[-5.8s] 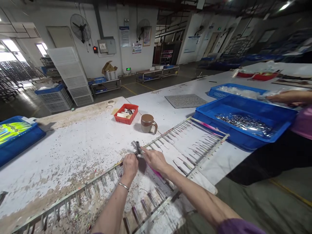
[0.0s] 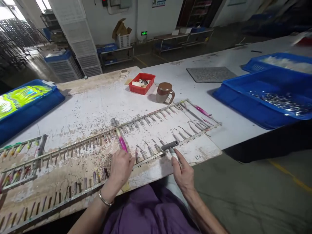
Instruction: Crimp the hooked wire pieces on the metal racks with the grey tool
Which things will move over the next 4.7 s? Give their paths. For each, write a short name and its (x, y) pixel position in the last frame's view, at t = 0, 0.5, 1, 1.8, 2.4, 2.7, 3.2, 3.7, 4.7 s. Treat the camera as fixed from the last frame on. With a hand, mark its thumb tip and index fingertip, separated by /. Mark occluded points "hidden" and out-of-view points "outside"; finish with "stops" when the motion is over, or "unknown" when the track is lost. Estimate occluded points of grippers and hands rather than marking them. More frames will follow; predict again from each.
grey T-shaped pipe hammer tool: (171, 148) (168, 152) (165, 154) (155, 156) (153, 158) (153, 158) (157, 156) (150, 160) (155, 156)
left hand: (132, 156)/(131, 161) (134, 156)/(133, 153) (140, 157)/(141, 156) (144, 159)/(145, 161) (143, 159)/(145, 162) (142, 159)/(145, 161) (141, 160)/(144, 163) (141, 161)/(144, 164) (141, 159)/(144, 161)
right hand: (173, 157)/(173, 150) (174, 163)/(172, 156) (171, 166)/(170, 158) (163, 168)/(158, 156) (165, 168)/(159, 155) (166, 169)/(161, 156) (164, 169)/(159, 156) (162, 170)/(155, 158) (165, 167)/(160, 155)

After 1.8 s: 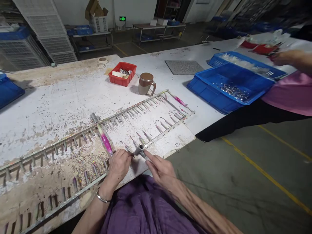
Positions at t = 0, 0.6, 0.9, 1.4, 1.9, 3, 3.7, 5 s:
grey T-shaped pipe hammer tool: (140, 151) (138, 154) (138, 155) (142, 152) (136, 155) (140, 151) stops

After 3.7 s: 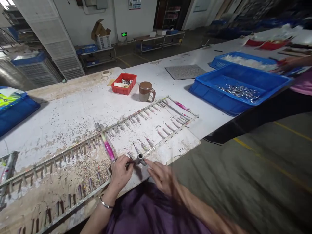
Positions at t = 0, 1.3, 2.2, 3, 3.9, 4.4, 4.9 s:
grey T-shaped pipe hammer tool: (140, 159) (141, 159) (140, 158) (146, 155) (155, 152) (149, 154) (150, 154)
right hand: (150, 169)/(144, 159) (152, 167)/(145, 157) (150, 167)/(142, 156) (155, 166)/(149, 154) (162, 165)/(159, 152) (156, 166)/(152, 153) (156, 167)/(152, 154)

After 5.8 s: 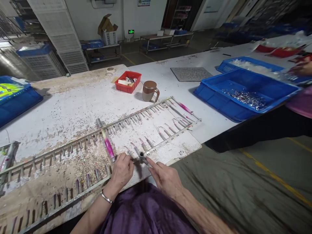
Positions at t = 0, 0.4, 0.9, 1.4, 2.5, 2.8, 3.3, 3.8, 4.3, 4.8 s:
grey T-shaped pipe hammer tool: (143, 158) (145, 151) (145, 155) (144, 155) (161, 160) (160, 160) (155, 154) (151, 151) (166, 147) (151, 152)
left hand: (129, 159)/(132, 162) (129, 159)/(132, 161) (130, 159)/(134, 161) (129, 158)/(133, 161) (131, 154)/(131, 157) (133, 155)/(134, 152) (137, 154)/(138, 156) (135, 153)/(137, 157) stops
right hand: (151, 168)/(145, 156) (152, 162)/(146, 151) (152, 165)/(146, 153) (152, 166)/(146, 155) (167, 172)/(164, 163) (166, 172)/(164, 162) (160, 166)/(157, 156) (159, 162)/(154, 150) (168, 162)/(166, 149) (163, 163)/(157, 153)

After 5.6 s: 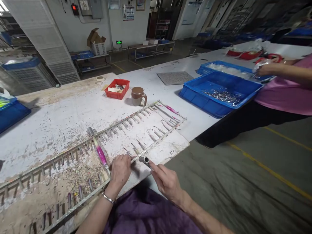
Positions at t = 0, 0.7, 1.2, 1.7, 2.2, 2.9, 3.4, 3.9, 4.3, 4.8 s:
grey T-shaped pipe hammer tool: (145, 161) (149, 152) (140, 157) (143, 154) (136, 159) (139, 161) (138, 159) (145, 157) (135, 161) (143, 155)
right hand: (154, 172)/(147, 161) (155, 164)/(151, 153) (153, 165)/(147, 155) (150, 166)/(144, 155) (148, 167)/(141, 156) (149, 170)/(142, 159) (147, 169)/(140, 158) (150, 168)/(143, 156) (148, 170)/(141, 160) (151, 167)/(145, 156)

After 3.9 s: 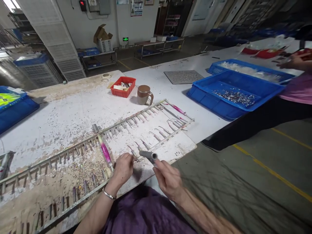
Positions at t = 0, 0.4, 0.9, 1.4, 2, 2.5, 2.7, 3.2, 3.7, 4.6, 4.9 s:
grey T-shaped pipe hammer tool: (150, 156) (140, 159) (148, 154) (150, 156) (160, 153) (155, 155) (155, 154) (153, 156) (149, 154) stops
left hand: (131, 159)/(135, 162) (131, 161)/(136, 162) (131, 159)/(135, 160) (130, 159)/(135, 160) (131, 156)/(132, 153) (129, 154)/(131, 153) (129, 154)/(131, 150) (130, 159)/(135, 158) (128, 155)/(131, 152) (129, 160)/(133, 161) (129, 160)/(133, 162)
right hand: (154, 168)/(148, 155) (152, 170)/(145, 159) (156, 167)/(150, 155) (155, 168)/(148, 156) (165, 164)/(162, 155) (162, 167)/(158, 158) (161, 166)/(158, 157) (159, 167)/(155, 157) (155, 166)/(151, 155) (152, 167)/(148, 155) (152, 166)/(147, 155)

